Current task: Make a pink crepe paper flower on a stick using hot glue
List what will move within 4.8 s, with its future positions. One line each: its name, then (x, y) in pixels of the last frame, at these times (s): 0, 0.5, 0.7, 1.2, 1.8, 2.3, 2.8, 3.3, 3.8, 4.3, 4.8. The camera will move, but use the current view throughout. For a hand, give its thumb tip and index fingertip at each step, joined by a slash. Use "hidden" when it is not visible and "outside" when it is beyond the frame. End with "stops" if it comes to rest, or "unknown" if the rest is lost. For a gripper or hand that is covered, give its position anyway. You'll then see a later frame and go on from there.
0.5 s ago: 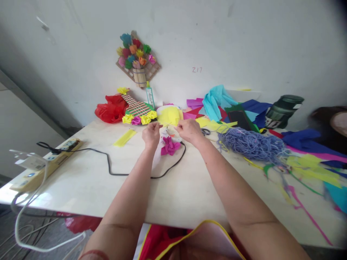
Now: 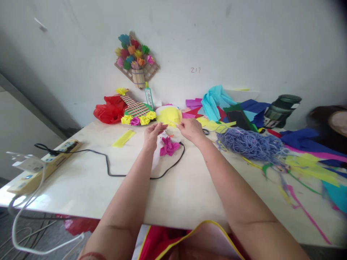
thin wooden stick: (173, 126) (174, 126) (176, 126) (174, 136) (180, 122) (180, 123) (180, 123) (179, 121) (178, 121) stops
pink crepe paper flower: (169, 147) (169, 147) (169, 147) (169, 147) (171, 133) (172, 134) (171, 135) stops
left hand: (161, 123)/(163, 125) (149, 124)/(154, 130) (149, 130)/(150, 133) (150, 128)/(152, 131) (161, 124)/(162, 127) (167, 130)/(168, 127) (167, 132)/(167, 130) (170, 131)/(168, 129) (172, 131)/(170, 129) (172, 133)/(170, 136) (171, 133)/(171, 134)
right hand: (178, 125)/(180, 127) (178, 127)/(180, 129) (178, 131)/(180, 133) (177, 145)/(178, 144) (179, 132)/(179, 132) (180, 134)/(180, 133) (179, 132)/(181, 133) (175, 128)/(177, 128) (178, 131)/(176, 128) (179, 132)/(177, 130) (175, 130)/(177, 131)

